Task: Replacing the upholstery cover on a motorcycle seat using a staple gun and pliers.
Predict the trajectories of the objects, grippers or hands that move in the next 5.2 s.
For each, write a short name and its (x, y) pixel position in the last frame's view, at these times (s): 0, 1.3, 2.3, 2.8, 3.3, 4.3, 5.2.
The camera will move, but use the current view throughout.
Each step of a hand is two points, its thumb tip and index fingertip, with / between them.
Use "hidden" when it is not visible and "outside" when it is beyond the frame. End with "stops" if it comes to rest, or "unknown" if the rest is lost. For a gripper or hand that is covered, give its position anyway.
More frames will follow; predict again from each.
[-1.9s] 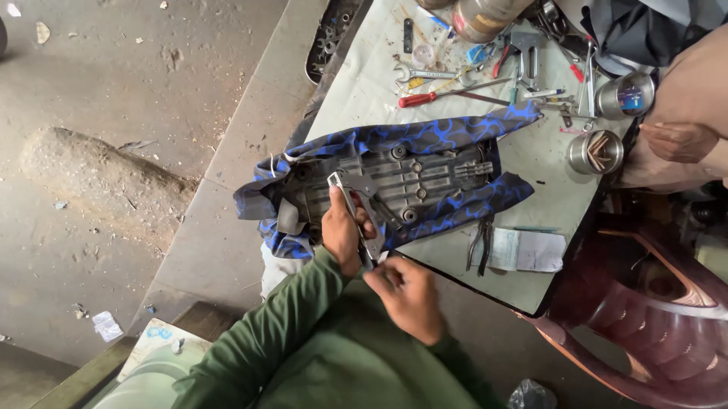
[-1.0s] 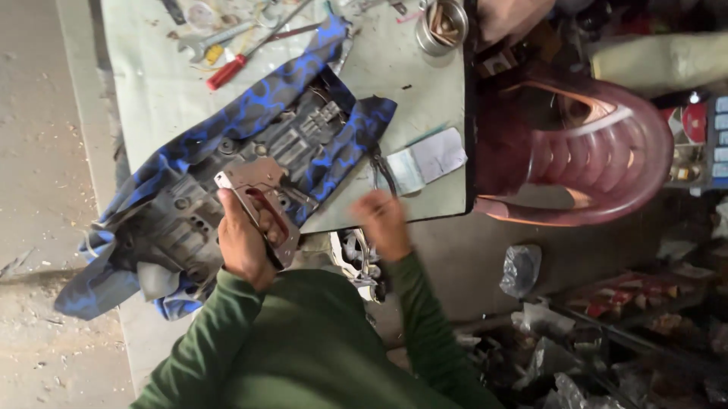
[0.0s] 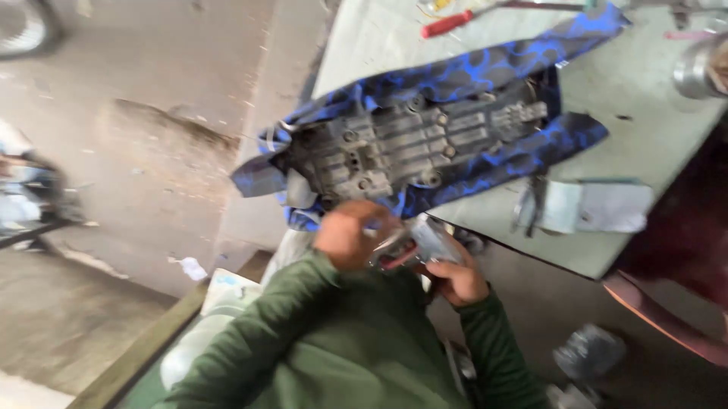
motorcycle seat with blue-patterned cover: (421, 136) (538, 193) (417, 188) (413, 178) (403, 183) (444, 175) (334, 130)
metal staple gun: (419, 244) (605, 260) stops
left hand: (389, 226)/(388, 218) (496, 278)/(531, 183) (365, 293)/(335, 233) (385, 211)/(347, 172) (426, 57)/(397, 76) (642, 199)/(531, 142) (485, 273)/(495, 235)
right hand: (433, 261)/(418, 228) (502, 210)/(508, 205) (367, 305)/(420, 296) (397, 229)/(450, 233) (497, 105)/(538, 122) (607, 161)/(577, 115) (472, 198)/(459, 191)

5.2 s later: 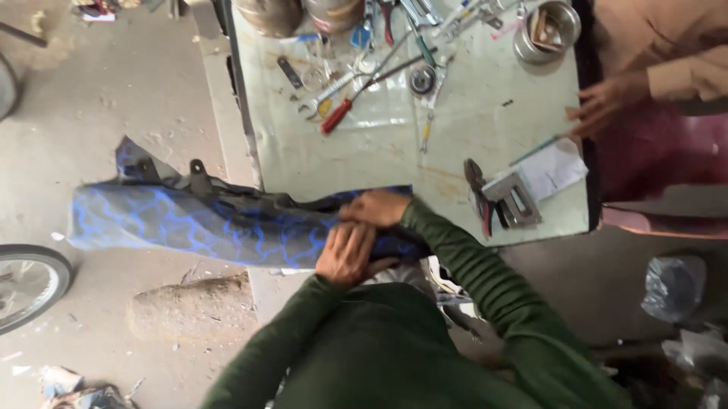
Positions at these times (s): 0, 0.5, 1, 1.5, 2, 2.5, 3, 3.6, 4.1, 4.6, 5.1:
motorcycle seat with blue-patterned cover: (245, 227) (252, 222) (228, 202) (239, 203) (245, 204) (242, 193) (272, 190) (268, 185) (275, 192) (291, 187) (293, 177)
left hand: (391, 259)/(369, 227) (378, 253)/(355, 225) (384, 243)/(378, 200) (373, 214)/(371, 202) (379, 235)/(367, 203) (371, 226)/(375, 207) (380, 236)/(369, 209) (377, 236)/(365, 217) (361, 244)/(370, 228) (363, 253)/(366, 223) (363, 241)/(365, 215)
right hand: (353, 210)/(350, 210) (342, 214)/(364, 218) (342, 194)/(358, 199) (343, 209)/(355, 215) (362, 177)/(383, 192) (343, 207)/(358, 215) (384, 201)/(376, 201) (349, 200)/(362, 212) (343, 200)/(358, 210) (369, 195)/(361, 210) (345, 181)/(344, 184)

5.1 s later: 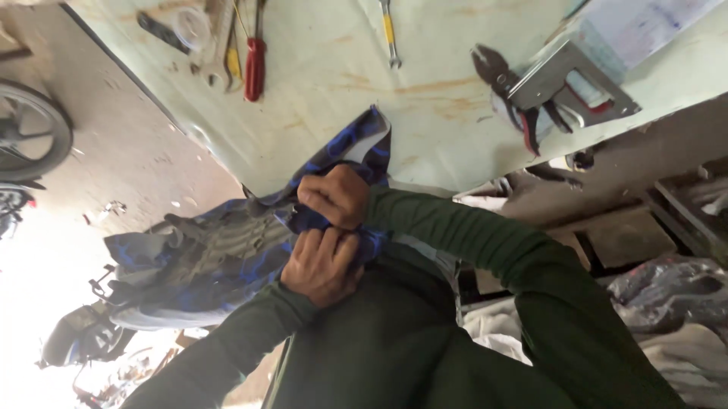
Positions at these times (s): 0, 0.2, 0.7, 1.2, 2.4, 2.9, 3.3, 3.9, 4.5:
motorcycle seat with blue-patterned cover: (239, 250) (234, 257) (256, 275) (300, 269) (275, 251) (278, 252) stops
metal staple gun: (572, 89) (572, 89) (572, 89) (572, 89) (458, 178) (425, 201) (435, 198) (447, 198) (438, 190)
left hand: (360, 264)/(348, 237) (359, 267)/(368, 231) (365, 273)/(367, 238) (339, 304)/(346, 241) (411, 218)/(407, 202) (402, 211)/(401, 198) (406, 218)/(406, 206) (402, 213)/(403, 201) (407, 219)/(409, 200)
right hand: (303, 199)/(306, 199) (300, 202)/(307, 199) (399, 259)/(389, 229) (361, 232)/(363, 220) (483, 193)/(471, 168) (437, 209)/(440, 190) (453, 203)/(442, 187) (469, 212)/(446, 193) (436, 201)/(449, 188)

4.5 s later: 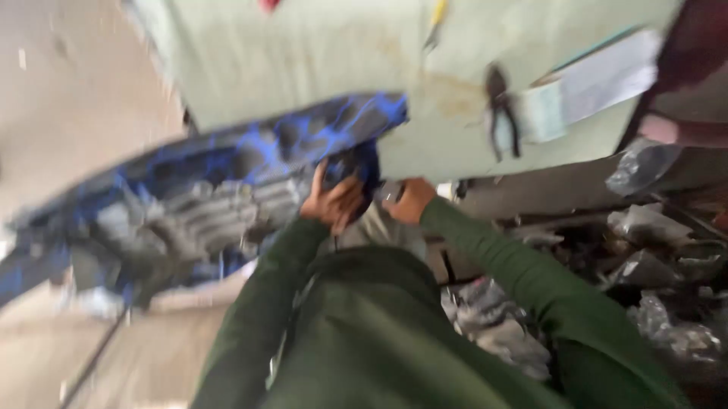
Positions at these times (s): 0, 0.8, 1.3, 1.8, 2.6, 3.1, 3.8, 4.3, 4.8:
motorcycle seat with blue-patterned cover: (205, 210) (205, 210) (207, 211) (204, 213) (185, 201) (182, 192) (182, 197) (215, 223) (210, 209)
metal staple gun: (389, 193) (395, 204) (397, 213) (387, 220) (371, 224) (369, 227) (407, 230) (465, 109) (465, 109)
left hand: (354, 212)/(361, 195) (354, 216)/(359, 197) (350, 225)/(360, 199) (348, 217)/(365, 199) (335, 214)/(365, 190) (338, 196)/(361, 178) (349, 165)/(349, 156) (357, 168)/(335, 156) (359, 163)/(346, 132)
right hand: (385, 203)/(397, 194) (399, 220)/(401, 206) (392, 218)/(401, 219) (395, 240)/(396, 236) (368, 247)/(372, 234) (369, 243)/(373, 224) (397, 243)/(407, 237) (386, 151)/(407, 88) (385, 159)/(383, 154)

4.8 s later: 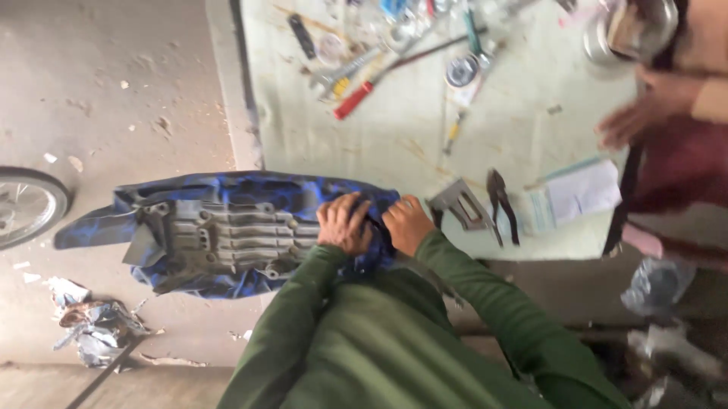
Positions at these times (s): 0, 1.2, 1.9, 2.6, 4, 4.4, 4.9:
motorcycle seat with blue-patterned cover: (245, 233) (232, 235) (240, 230) (235, 223) (222, 219) (233, 221) (244, 233)
metal staple gun: (461, 207) (461, 207) (461, 207) (428, 175) (348, 171) (449, 185) (446, 193)
left hand: (369, 224)/(365, 197) (326, 188)/(334, 181) (350, 233)/(331, 198) (363, 230)/(332, 197) (350, 220)/(335, 203) (353, 218)/(333, 193) (364, 203)/(364, 190)
right hand: (391, 225)/(390, 221) (349, 218)/(349, 195) (366, 214)/(367, 202) (443, 199)/(432, 177) (354, 187)/(371, 177) (452, 208)/(460, 194) (392, 215)/(400, 173)

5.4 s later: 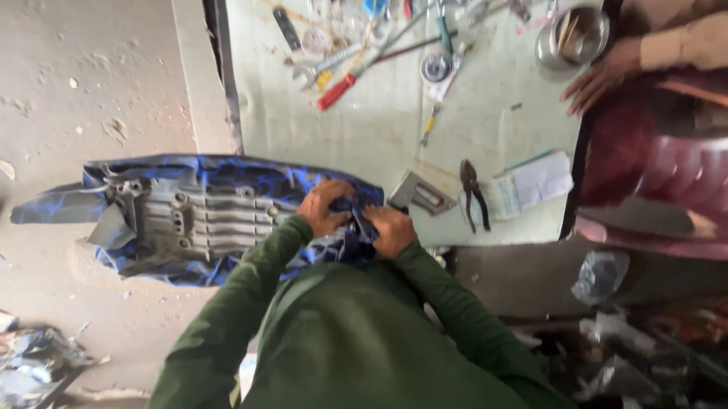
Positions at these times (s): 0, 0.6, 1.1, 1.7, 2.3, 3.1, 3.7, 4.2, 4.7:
motorcycle seat with blue-patterned cover: (227, 218) (253, 214) (243, 212) (317, 192) (294, 214) (329, 205) (281, 239) (280, 262) (296, 248)
left hand: (348, 212)/(350, 197) (218, 222)/(198, 202) (52, 198)/(74, 202) (36, 303)/(131, 266) (336, 327)/(359, 339) (281, 261)/(285, 259) (287, 234)/(254, 192) (279, 124)/(290, 93) (279, 95)/(248, 88)
right hand: (376, 234)/(365, 214) (374, 235)/(380, 228) (388, 235)/(376, 235) (463, 143)/(441, 130) (390, 202)/(346, 166) (402, 220)/(400, 207) (314, 271)/(352, 241) (286, 139)/(299, 98) (363, 193)/(366, 188)

